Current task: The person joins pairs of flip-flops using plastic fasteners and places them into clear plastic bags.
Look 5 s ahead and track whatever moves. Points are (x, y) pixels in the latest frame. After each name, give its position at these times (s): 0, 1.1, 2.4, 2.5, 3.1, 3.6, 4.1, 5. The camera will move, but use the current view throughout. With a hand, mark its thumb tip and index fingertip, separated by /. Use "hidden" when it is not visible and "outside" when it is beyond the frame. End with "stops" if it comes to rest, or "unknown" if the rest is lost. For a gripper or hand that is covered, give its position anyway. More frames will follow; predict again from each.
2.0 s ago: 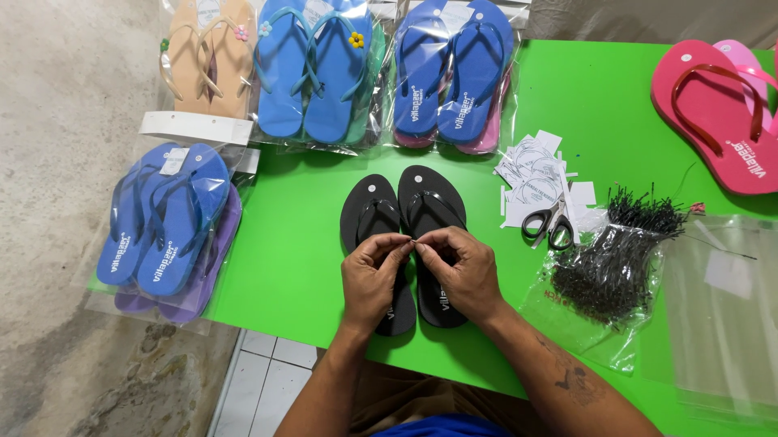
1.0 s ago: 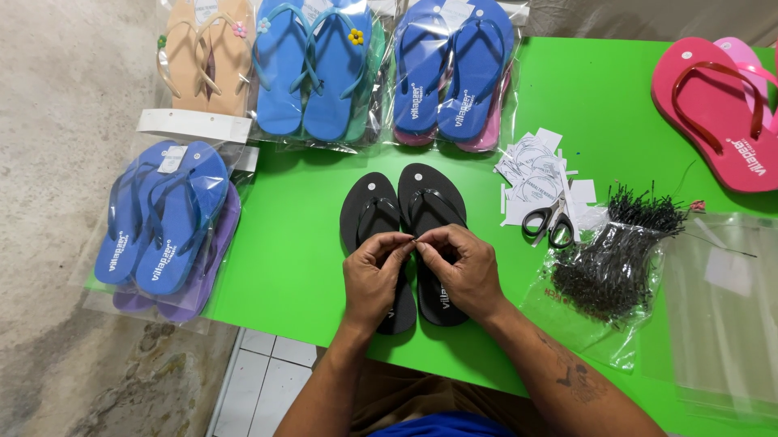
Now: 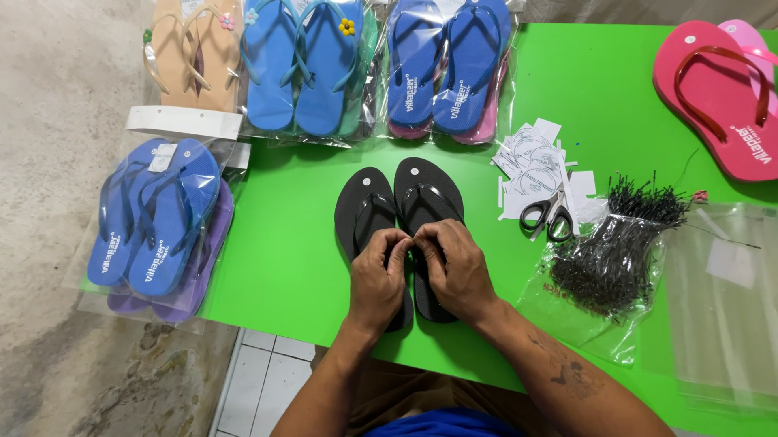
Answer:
pair of black flip-flops: (400, 231) (400, 231) (401, 236) (403, 237) (421, 133) (414, 144) stops
clear plastic bag with white header: (729, 301) (729, 301) (729, 301) (729, 301) (729, 301) (729, 301) (729, 301) outside
left hand: (406, 237)/(408, 239) (406, 236)/(408, 240) (425, 234)/(394, 220) (421, 225)/(397, 212) (416, 127)/(408, 109) (494, 181)/(463, 145) (618, 354)/(634, 298) (707, 296)/(703, 304)
right hand: (419, 236)/(417, 240) (420, 235)/(418, 241) (464, 318)/(464, 302) (479, 332)/(480, 316) (484, 339)/(486, 328) (498, 342)/(497, 337) (696, 344)/(753, 341) outside/(635, 430)

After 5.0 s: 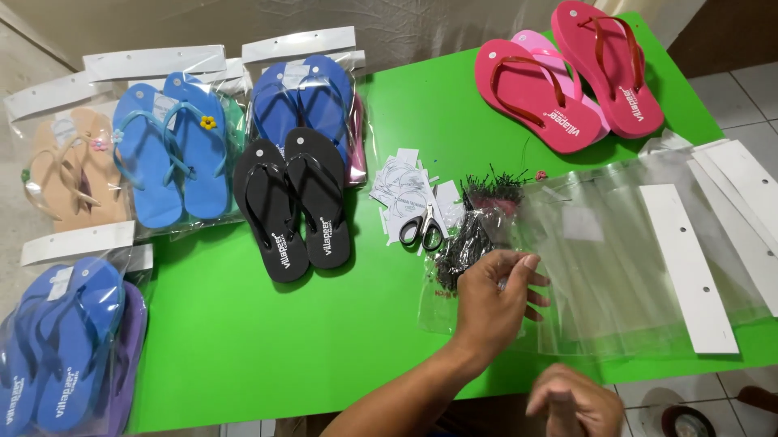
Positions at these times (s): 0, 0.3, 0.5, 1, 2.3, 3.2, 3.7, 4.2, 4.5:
pair of black flip-flops: (293, 200) (293, 200) (293, 200) (293, 200) (293, 200) (276, 158) (329, 166) stops
clear plastic bag with white header: (602, 269) (553, 295) (506, 276) (324, 308) (271, 324) stops
left hand: (535, 262)/(538, 269) (485, 282)/(491, 286) (394, 300)/(401, 294) (194, 347)/(199, 335) (261, 217)/(237, 226) (233, 224)/(222, 203) (321, 236)/(311, 225) (328, 236)/(312, 228) (329, 236)/(313, 229)
right hand: (565, 388)/(522, 401) (604, 326)/(569, 307) (612, 311)/(610, 304) (451, 335)/(447, 335) (329, 242)/(357, 224) (330, 212)/(340, 196) (360, 204)/(366, 202) (362, 208)/(368, 204) (366, 209)/(371, 204)

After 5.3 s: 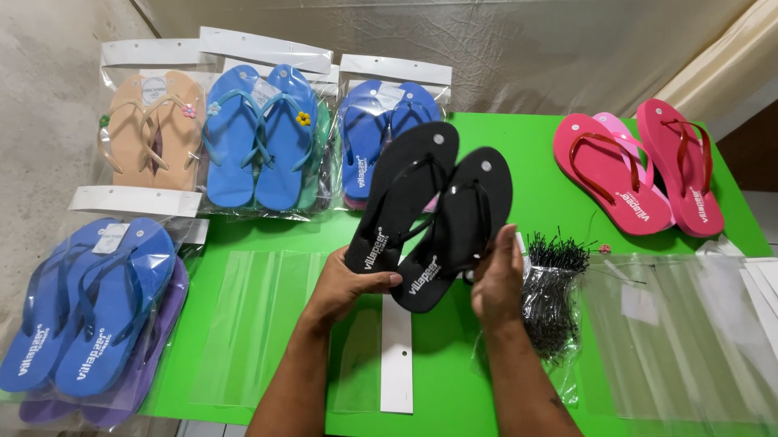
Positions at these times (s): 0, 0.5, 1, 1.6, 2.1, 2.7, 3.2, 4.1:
pair of black flip-flops: (434, 212) (468, 296) (472, 293) (521, 243) stops
left hand: (403, 281)/(387, 262) (411, 336)/(406, 310) (412, 326)/(410, 294) (437, 316)/(402, 293) (408, 309)/(395, 289) (409, 330)/(408, 302) (416, 334)/(413, 306) (393, 328)/(407, 297)
right hand: (513, 234)/(491, 226) (511, 248)/(504, 246) (510, 251)/(508, 257) (585, 230)/(580, 223) stops

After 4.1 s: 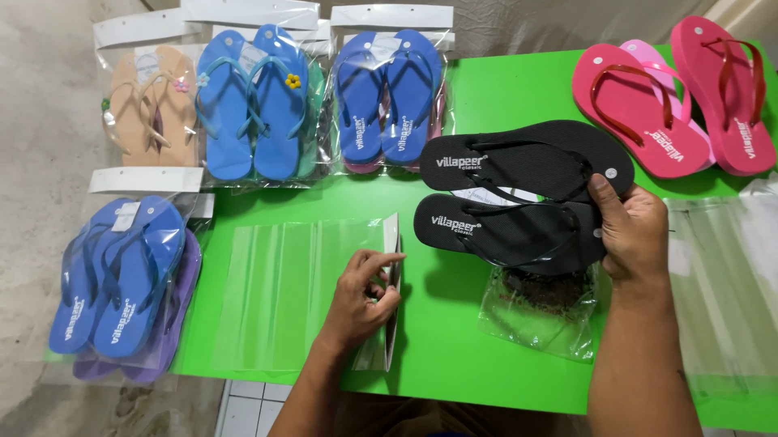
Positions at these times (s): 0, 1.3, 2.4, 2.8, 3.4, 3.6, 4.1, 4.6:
pair of black flip-flops: (523, 197) (499, 260) (420, 266) (408, 268) (393, 281) (396, 287) (384, 287) (396, 285)
clear plastic bag with white header: (310, 295) (317, 288) (323, 287) (312, 285) (310, 286) (312, 272) (309, 267) (323, 263)
left hand: (391, 290)/(403, 258) (395, 290)/(392, 240) (410, 258)/(400, 213) (386, 251)/(373, 211) (386, 247)/(377, 201) (397, 246)/(393, 201) (388, 249)/(380, 200) (398, 311)/(372, 270)
right hand: (593, 176)/(591, 171) (538, 215)/(531, 224) (461, 236)/(464, 245) (444, 252)/(441, 266) (429, 270)/(430, 281) (426, 269)/(421, 280) (425, 261)/(417, 267) (442, 243)/(430, 259)

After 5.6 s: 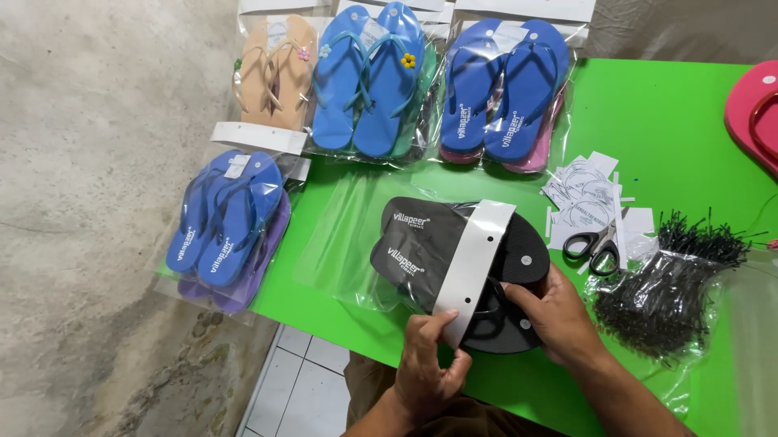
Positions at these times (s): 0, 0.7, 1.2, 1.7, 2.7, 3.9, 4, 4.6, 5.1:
pair of black flip-flops: (462, 271) (440, 268) (445, 260) (456, 266) (436, 257) (450, 265) (452, 265) (429, 265) (426, 266)
clear plastic bag with white header: (404, 252) (391, 247) (442, 267) (455, 266) (454, 268) (472, 274) (473, 273) (445, 271) (441, 268)
left hand: (456, 347)/(448, 315) (475, 261)/(466, 226) (539, 307)/(554, 292) (490, 359)/(489, 339) (523, 362)/(518, 343) (394, 233)/(372, 227) (395, 234)/(373, 228) (360, 229)/(349, 232) (384, 238)/(370, 213)
right hand: (506, 282)/(510, 262) (510, 271)/(491, 276) (509, 275)/(498, 277) (513, 279)/(520, 284) (510, 309)/(496, 299) (519, 264)/(524, 301) (515, 270)/(528, 292) (463, 299)/(508, 230) (482, 302)/(490, 256)

